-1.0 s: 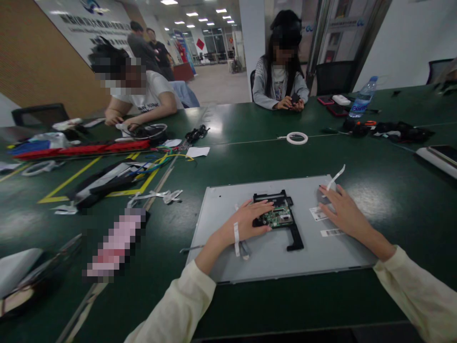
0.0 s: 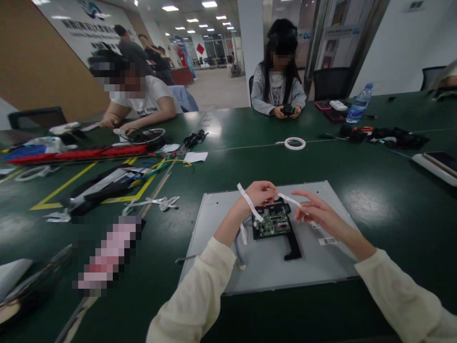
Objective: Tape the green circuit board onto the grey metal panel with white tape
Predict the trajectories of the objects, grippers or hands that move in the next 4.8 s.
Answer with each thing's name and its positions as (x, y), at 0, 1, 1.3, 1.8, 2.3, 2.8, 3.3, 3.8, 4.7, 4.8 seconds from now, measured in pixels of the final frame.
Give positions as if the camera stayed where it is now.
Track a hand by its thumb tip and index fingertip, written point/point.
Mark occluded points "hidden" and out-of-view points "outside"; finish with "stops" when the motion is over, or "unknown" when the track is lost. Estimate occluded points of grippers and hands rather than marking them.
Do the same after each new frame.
white tape strip: (289, 199) (283, 205) stops
white tape strip: (249, 202) (257, 198) (259, 199) (258, 199) (258, 200) (255, 204) (259, 204) (270, 209) (289, 230) (292, 236)
left hand: (279, 194)/(278, 196) (273, 195)/(273, 196) (274, 196)/(273, 197) (275, 197)/(275, 198) (275, 197)/(275, 191) (268, 194)/(270, 185) (276, 183)/(278, 177) (278, 180)/(279, 174) (285, 233)/(280, 246) (285, 238)/(281, 249)
right hand: (301, 209)/(292, 197) (294, 211)/(292, 198) (294, 212)/(291, 197) (294, 213)/(291, 196) (296, 214)/(293, 195) (298, 216)/(294, 197) (291, 218)/(283, 211) (286, 226)/(285, 232) (300, 233)/(305, 242) (303, 236)/(309, 244)

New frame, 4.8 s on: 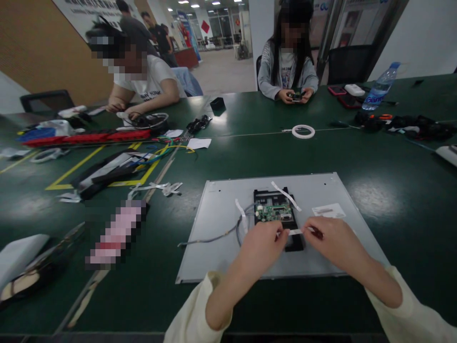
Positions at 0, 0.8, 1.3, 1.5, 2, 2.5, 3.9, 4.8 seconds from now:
white tape strip: (295, 232) (295, 235) (296, 238) (285, 243) stops
white tape strip: (242, 215) (242, 215) (242, 215) (242, 215) (243, 218) (242, 220) (235, 219) (232, 210)
left hand: (285, 230)/(281, 240) (286, 237)/(282, 239) (274, 240)/(270, 242) (264, 246)/(261, 252) (236, 199)/(234, 199) (235, 204)/(237, 204) (224, 208)/(217, 198) (208, 191)/(217, 190)
right hand: (305, 228)/(310, 236) (305, 232)/(311, 238) (321, 227)/(327, 227) (324, 222)/(327, 222) (261, 217)/(255, 215) (258, 219)/(251, 216) (249, 230)/(242, 217) (263, 218)/(252, 215)

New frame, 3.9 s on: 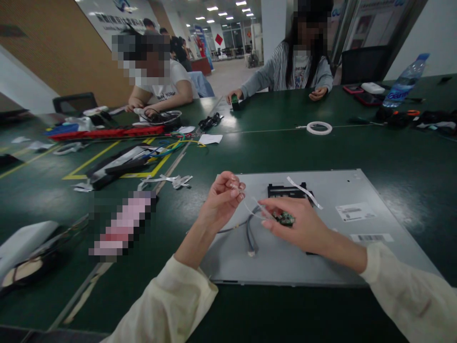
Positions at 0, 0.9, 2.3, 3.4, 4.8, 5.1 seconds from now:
white tape strip: (251, 208) (246, 199) (256, 199) (262, 198) (265, 195) (263, 191)
left hand: (239, 193)/(232, 183) (221, 177)/(230, 177) (267, 200)/(267, 206) (266, 199)/(267, 205) (252, 193)/(253, 193) (252, 191)/(253, 190)
right hand: (268, 220)/(259, 205) (283, 209)/(270, 204) (276, 199)/(275, 206) (275, 205)/(271, 204) (285, 197)/(275, 199) (281, 201)/(272, 194)

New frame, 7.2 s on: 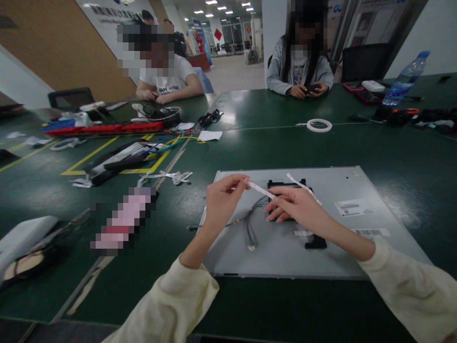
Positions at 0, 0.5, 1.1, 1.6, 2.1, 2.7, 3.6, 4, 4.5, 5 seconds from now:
white tape strip: (261, 190) (259, 189) (254, 205) (255, 204) (257, 208) (256, 211) (254, 207) stops
left hand: (247, 181)/(250, 180) (247, 181)/(250, 180) (248, 186)/(250, 182) (255, 199)/(259, 189) (255, 198)/(256, 187) (248, 193)/(249, 191) (262, 232)/(259, 203) (262, 243)/(258, 213) (257, 245)/(259, 218) (235, 246)/(238, 226)
right hand: (273, 201)/(264, 195) (271, 199)/(268, 203) (262, 229)/(250, 226) (257, 228)/(252, 221) (261, 233)/(253, 228) (275, 267)/(261, 241) (368, 284)/(362, 248) (365, 282)/(359, 245) (364, 282)/(354, 242) (348, 281)/(334, 227)

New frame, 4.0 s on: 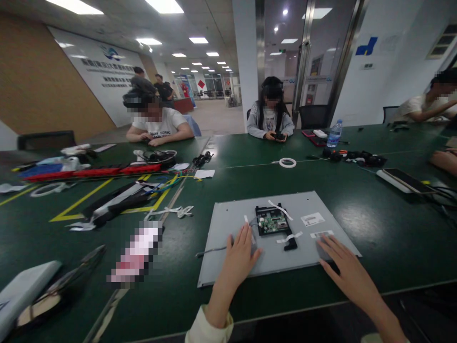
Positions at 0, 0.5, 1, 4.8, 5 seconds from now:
left hand: (259, 250)/(254, 230) (256, 251)/(255, 233) (242, 251)/(242, 239) (276, 265)/(274, 274) (278, 230)/(280, 236)
right hand: (323, 264)/(318, 242) (322, 264)/(315, 241) (314, 266)/(303, 233) (372, 212)/(366, 205) (342, 197)/(348, 188)

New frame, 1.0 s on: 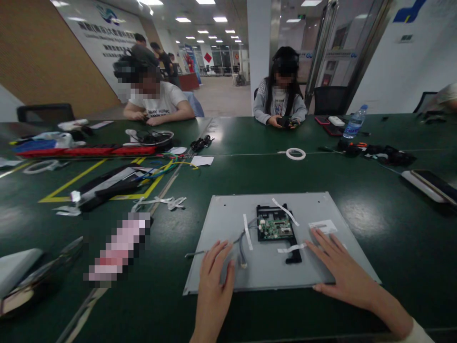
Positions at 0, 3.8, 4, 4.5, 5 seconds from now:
left hand: (232, 265)/(234, 248) (272, 294)/(269, 303) (278, 242)/(279, 248) (272, 242)/(274, 246) (272, 242)/(275, 245)
right hand: (318, 286)/(307, 244) (397, 229)/(387, 217) (358, 204)/(365, 192) (349, 206)/(358, 196) (340, 218)/(340, 202)

